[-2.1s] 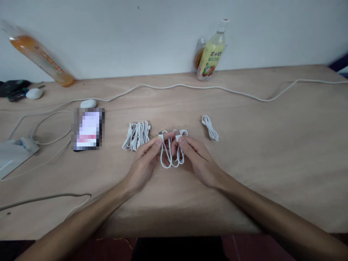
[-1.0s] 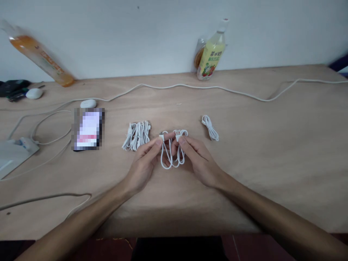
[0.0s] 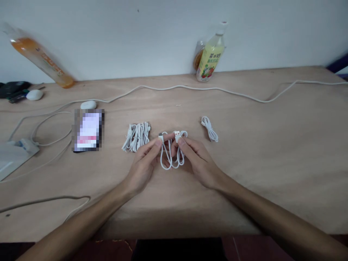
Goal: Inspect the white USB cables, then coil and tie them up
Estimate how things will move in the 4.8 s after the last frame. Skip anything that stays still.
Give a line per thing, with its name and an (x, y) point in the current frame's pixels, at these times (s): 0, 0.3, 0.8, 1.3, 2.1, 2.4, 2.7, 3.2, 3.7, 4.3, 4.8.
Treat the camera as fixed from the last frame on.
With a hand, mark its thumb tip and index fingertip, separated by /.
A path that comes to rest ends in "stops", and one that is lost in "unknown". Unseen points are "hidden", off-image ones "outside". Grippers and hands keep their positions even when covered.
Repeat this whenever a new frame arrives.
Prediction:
white USB cable: (172, 151) (169, 146) (172, 142) (174, 143) (170, 146) (168, 148) (166, 150) (170, 147) (170, 150) (172, 146) (171, 144)
left hand: (164, 138)/(178, 136) (158, 130)/(164, 140) (174, 144)/(158, 128) (179, 149)/(175, 134) (171, 140)/(171, 145) (174, 142)/(173, 134) (173, 140)/(171, 123) (171, 144)/(169, 123) (177, 147)/(183, 129) (168, 139)/(182, 127) (166, 140)/(174, 120)
right hand: (176, 137)/(174, 157) (182, 133)/(175, 155) (193, 125)/(174, 124) (191, 126)/(179, 113) (176, 131)/(163, 138) (174, 135)/(165, 145) (160, 158)/(160, 150) (158, 167)/(164, 153) (158, 168)/(163, 158) (162, 156)/(166, 152) (163, 151)/(168, 150)

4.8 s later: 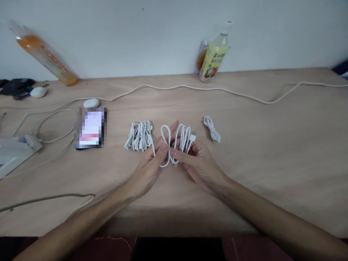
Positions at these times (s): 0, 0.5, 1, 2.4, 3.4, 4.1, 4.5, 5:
left hand: (170, 139)/(177, 119) (172, 137)/(173, 118) (164, 133)/(168, 120) stops
right hand: (167, 150)/(171, 149) (174, 141)/(168, 142) (181, 131)/(172, 144) (184, 139)/(179, 134) (184, 141)/(178, 135) (183, 141)/(179, 137) stops

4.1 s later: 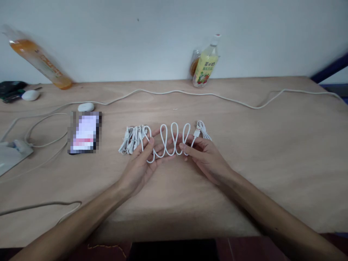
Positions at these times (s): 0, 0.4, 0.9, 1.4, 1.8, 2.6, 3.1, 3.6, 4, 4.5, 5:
right hand: (176, 145)/(172, 141) (176, 145)/(171, 140) (176, 147)/(171, 142) (177, 145)/(172, 141) (178, 144)/(174, 143) (176, 145)/(174, 148) (177, 144)/(172, 145) (177, 145)/(175, 149) (177, 145)/(176, 150) (178, 144)/(174, 145) (178, 144)/(175, 144)

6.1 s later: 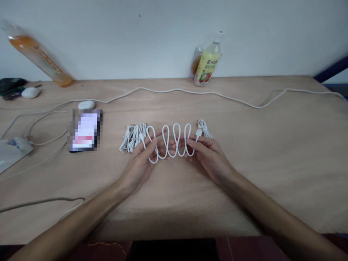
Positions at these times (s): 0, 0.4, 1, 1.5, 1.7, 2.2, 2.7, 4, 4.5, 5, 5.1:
right hand: (182, 140)/(183, 148) (181, 142)/(180, 150) (181, 140)/(179, 148) (180, 142)/(179, 149) (181, 141)/(180, 148) (180, 141)/(180, 147) (181, 141)/(181, 148) (180, 141)/(180, 150) (180, 142)/(179, 148) (179, 142)/(174, 145) (179, 142)/(173, 145)

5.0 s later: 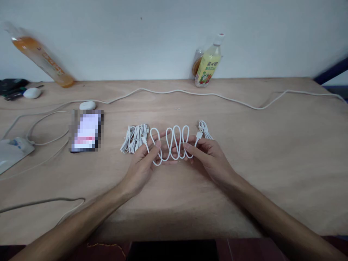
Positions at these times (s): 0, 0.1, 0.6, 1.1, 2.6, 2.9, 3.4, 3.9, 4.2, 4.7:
white USB cable: (172, 144) (172, 144) (172, 144) (172, 144) (173, 146) (173, 147) (172, 146) (172, 147) (170, 148) (166, 157)
left hand: (167, 140)/(168, 125) (167, 140)/(169, 126) (155, 132)/(166, 126) (159, 134)/(166, 127) (164, 137)/(173, 126) (165, 136)/(172, 125) (163, 134)/(171, 125) (163, 135)/(171, 125) (164, 136)/(175, 127) (166, 142)/(179, 142)
right hand: (180, 143)/(174, 146) (180, 143)/(174, 146) (180, 144)/(174, 133) (185, 137)/(178, 135) (192, 134)/(178, 138) (192, 135)/(178, 138) (192, 135)/(178, 140) (190, 137)/(175, 140) (186, 140)/(174, 151) (174, 157)/(175, 175)

